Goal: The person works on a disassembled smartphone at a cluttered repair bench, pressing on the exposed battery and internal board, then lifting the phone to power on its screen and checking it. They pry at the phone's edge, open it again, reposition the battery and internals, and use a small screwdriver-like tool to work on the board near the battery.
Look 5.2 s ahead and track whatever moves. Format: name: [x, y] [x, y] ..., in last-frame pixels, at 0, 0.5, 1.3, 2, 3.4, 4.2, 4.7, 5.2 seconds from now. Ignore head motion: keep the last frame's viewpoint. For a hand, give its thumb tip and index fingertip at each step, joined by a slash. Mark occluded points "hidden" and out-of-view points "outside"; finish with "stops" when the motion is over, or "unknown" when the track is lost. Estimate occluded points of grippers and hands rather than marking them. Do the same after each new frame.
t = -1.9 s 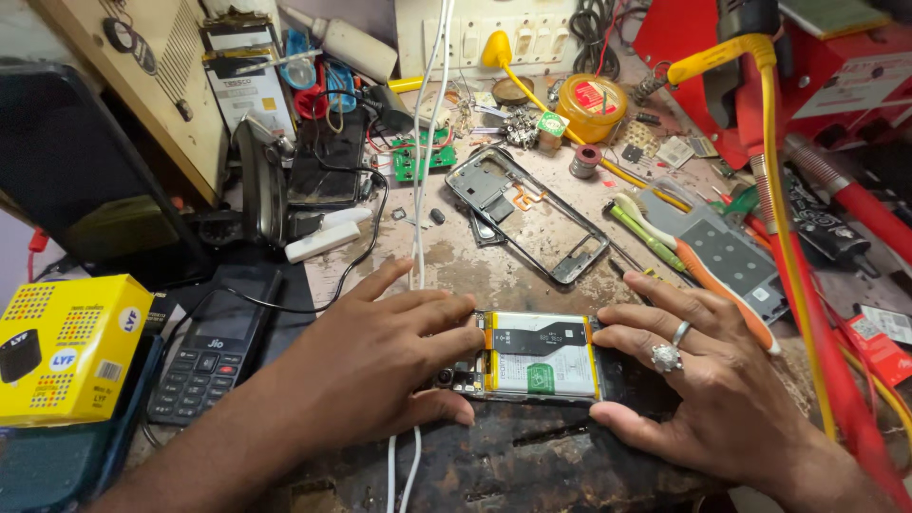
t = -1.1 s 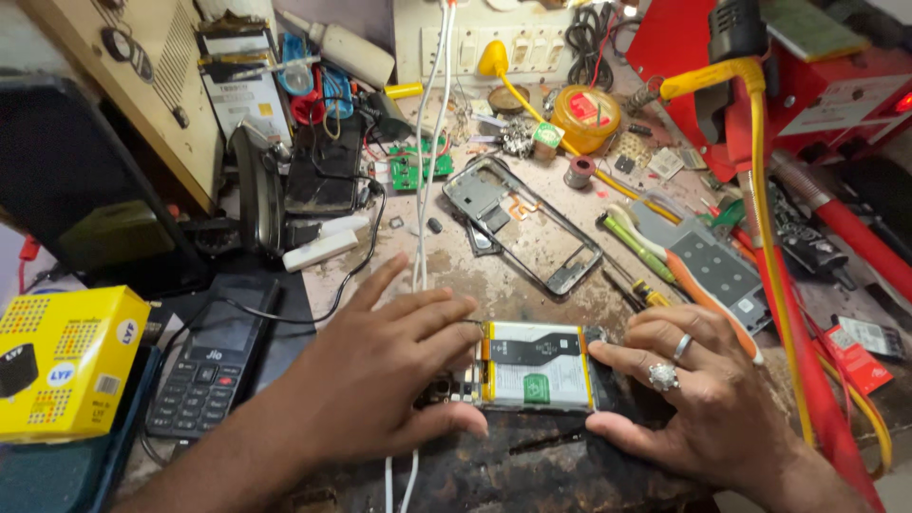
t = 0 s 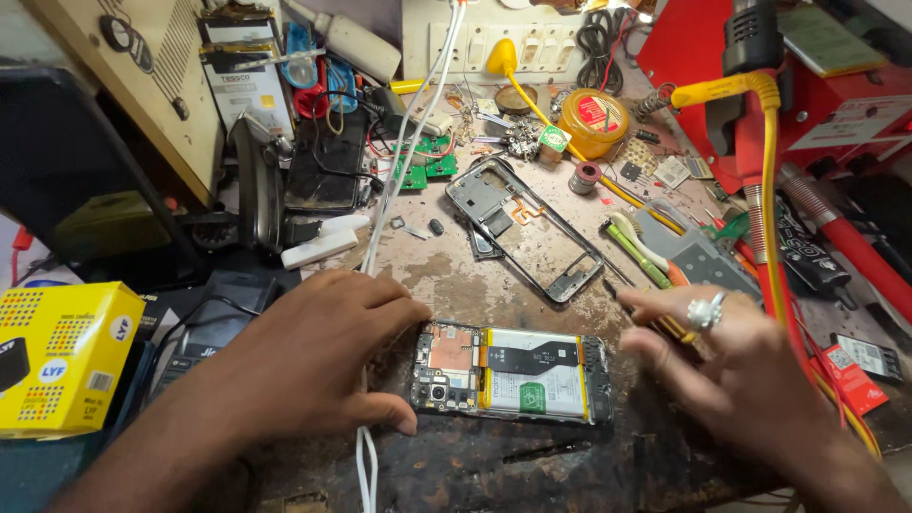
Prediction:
opened smartphone with exposed battery: [510, 373] [510, 373] [510, 373] [510, 373] [494, 369] [488, 368] stops
dark phone midframe with orange flex cable: [524, 229] [523, 226] [538, 277] [511, 327] [465, 366] stops
left hand: [406, 432]/[424, 309] [429, 345]/[424, 291] [437, 291]/[426, 217] [419, 315]/[433, 297] [426, 436]/[438, 337] stops
right hand: [625, 341]/[625, 291] [539, 301]/[577, 209] [591, 345]/[628, 267] [627, 343]/[601, 316] [516, 398]/[493, 380] [504, 402]/[487, 384] [501, 407]/[482, 386] [512, 402]/[477, 385]

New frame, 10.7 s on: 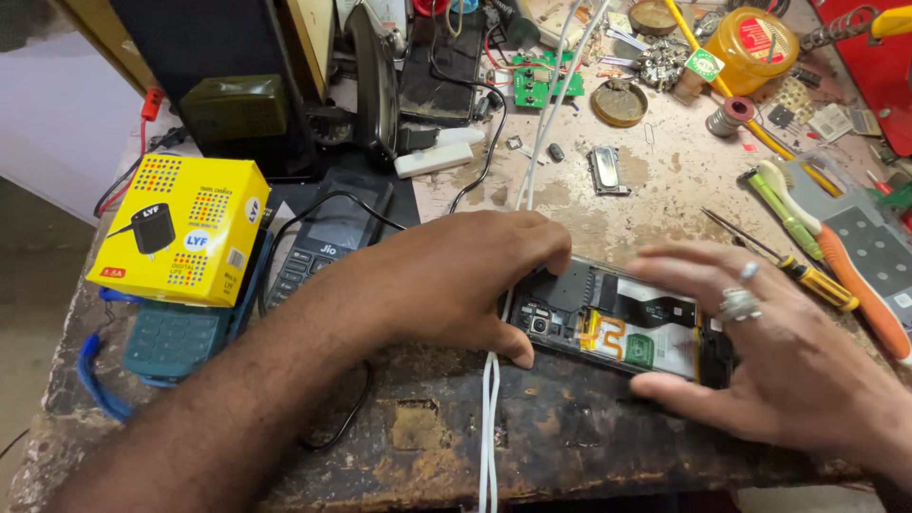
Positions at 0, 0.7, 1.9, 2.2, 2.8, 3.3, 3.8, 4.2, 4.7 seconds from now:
opened smartphone with exposed battery: [618, 322] [617, 322] [612, 334] [616, 320] [613, 249] [654, 247] [693, 248] [658, 236] [633, 242]
dark phone midframe with orange flex cable: [618, 319] [617, 321] [613, 332] [617, 319] [613, 249] [654, 247] [693, 248] [658, 236] [633, 242]
left hand: [522, 366]/[549, 272] [508, 351]/[541, 257] [521, 393]/[580, 261] [546, 329]/[545, 285] [553, 208]/[564, 190] [579, 204]/[599, 191] [598, 246]/[618, 207] [579, 232]/[586, 213] [581, 247]/[598, 222]
right hand: [647, 383]/[639, 265] [692, 411]/[709, 251] [703, 388]/[684, 296] [705, 346]/[700, 280] [722, 258]/[695, 232] [763, 256]/[732, 235] [801, 276]/[777, 244] [780, 278]/[758, 243] [695, 232]/[695, 198]

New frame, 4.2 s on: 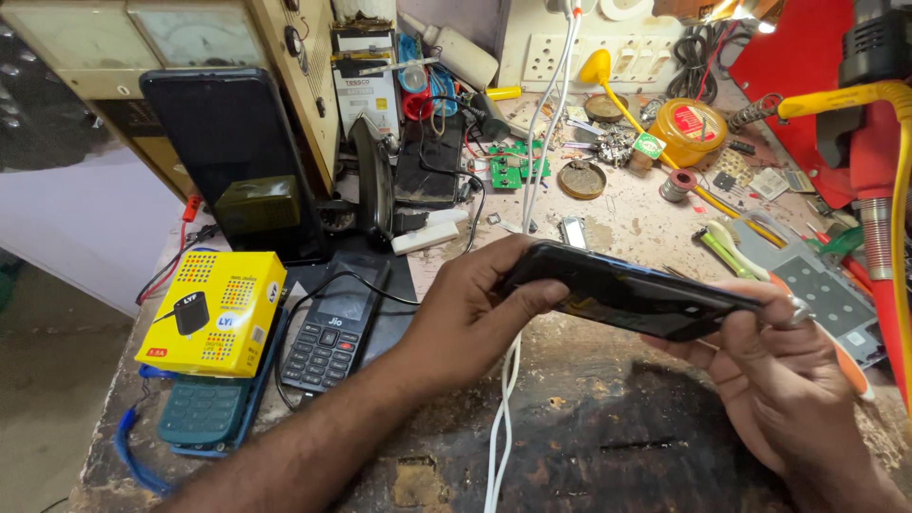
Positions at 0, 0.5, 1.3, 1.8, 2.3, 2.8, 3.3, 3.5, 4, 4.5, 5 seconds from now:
opened smartphone with exposed battery: [630, 292] [603, 300] [590, 300] [586, 298] [593, 284] [538, 250] [496, 230] [493, 233] [503, 232] [512, 228] [505, 220]
dark phone midframe with orange flex cable: [630, 292] [603, 300] [590, 300] [586, 298] hidden hidden hidden hidden hidden hidden hidden
left hand: [558, 294]/[564, 277] [561, 307]/[573, 284] [573, 316]/[584, 278] [582, 321]/[592, 277] [579, 334]/[587, 274] [539, 272]/[546, 250] [546, 278]/[525, 218] [547, 275]/[517, 219] [563, 285]/[486, 215] [557, 289]/[466, 230] [553, 280]/[454, 229]
right hand: [745, 323]/[720, 292] [651, 289]/[648, 261] [620, 302]/[623, 252] [614, 276]/[601, 235] [660, 282]/[637, 259] [595, 304]/[623, 228] [570, 365]/[589, 259] [574, 365]/[592, 281] [571, 352]/[593, 300] [534, 322]/[576, 295] [538, 324]/[581, 271]

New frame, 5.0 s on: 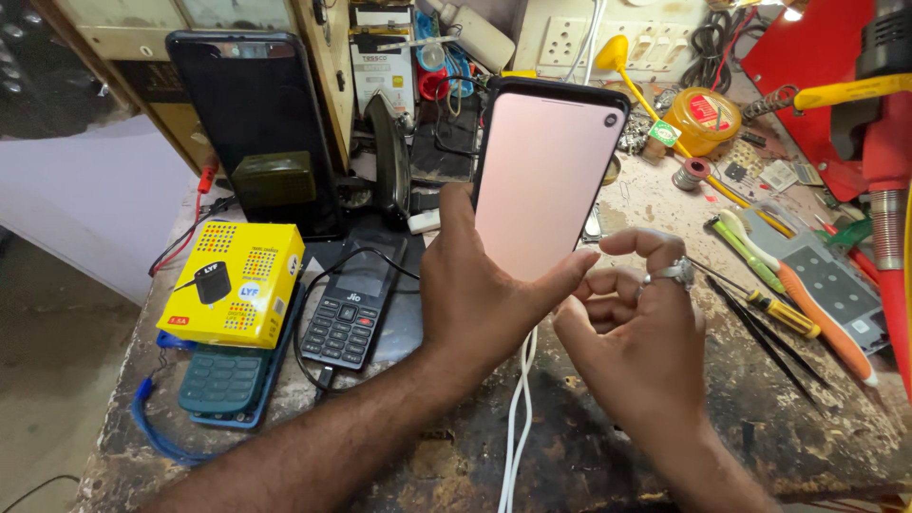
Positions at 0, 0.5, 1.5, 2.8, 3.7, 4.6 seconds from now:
opened smartphone with exposed battery: [542, 197] [544, 199] [534, 205] [541, 220] [632, 311] [633, 256]
dark phone midframe with orange flex cable: hidden hidden hidden hidden [639, 327] [633, 256]
SIM tray with red cards: hidden hidden hidden [605, 335] hidden [637, 322]
left hand: [587, 256]/[490, 205] [589, 264]/[500, 208] [584, 258]/[497, 204] [593, 260]/[530, 210] [617, 340]/[618, 298] [600, 277]/[595, 244]
right hand: [566, 300]/[610, 250] [573, 305]/[598, 245] [575, 306]/[569, 296] [616, 344]/[623, 341] [717, 297]/[717, 271] [717, 254]/[701, 249]

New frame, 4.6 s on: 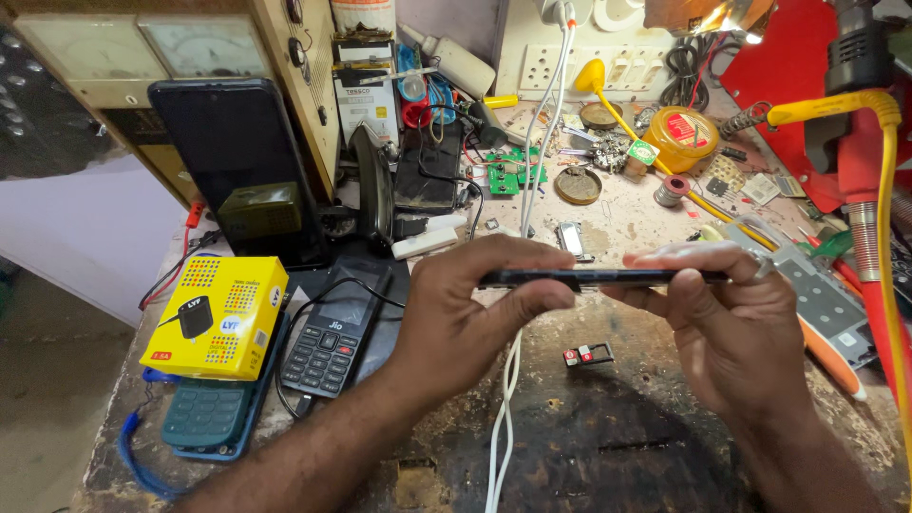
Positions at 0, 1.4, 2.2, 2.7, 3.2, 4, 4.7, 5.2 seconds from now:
opened smartphone with exposed battery: [601, 278] [569, 269] [603, 265] [625, 322] [631, 266] [621, 277] [606, 285] [600, 277]
dark phone midframe with orange flex cable: [601, 278] [569, 269] [603, 265] [625, 324] [631, 266] [621, 295] [606, 301] [600, 293]
left hand: [565, 301]/[561, 267] [560, 293]/[567, 253] [560, 281]/[579, 242] [591, 338]/[608, 302] [579, 305]/[576, 220] [586, 328]/[582, 283] [587, 331]/[578, 286] [568, 325]/[566, 292]
right hand: [688, 273]/[672, 268] [590, 268]/[583, 252] [676, 281]/[649, 227] [663, 337]/[655, 304] [728, 263]/[709, 249] [648, 300]/[673, 273] [632, 313]/[646, 284] [648, 300]/[666, 274]

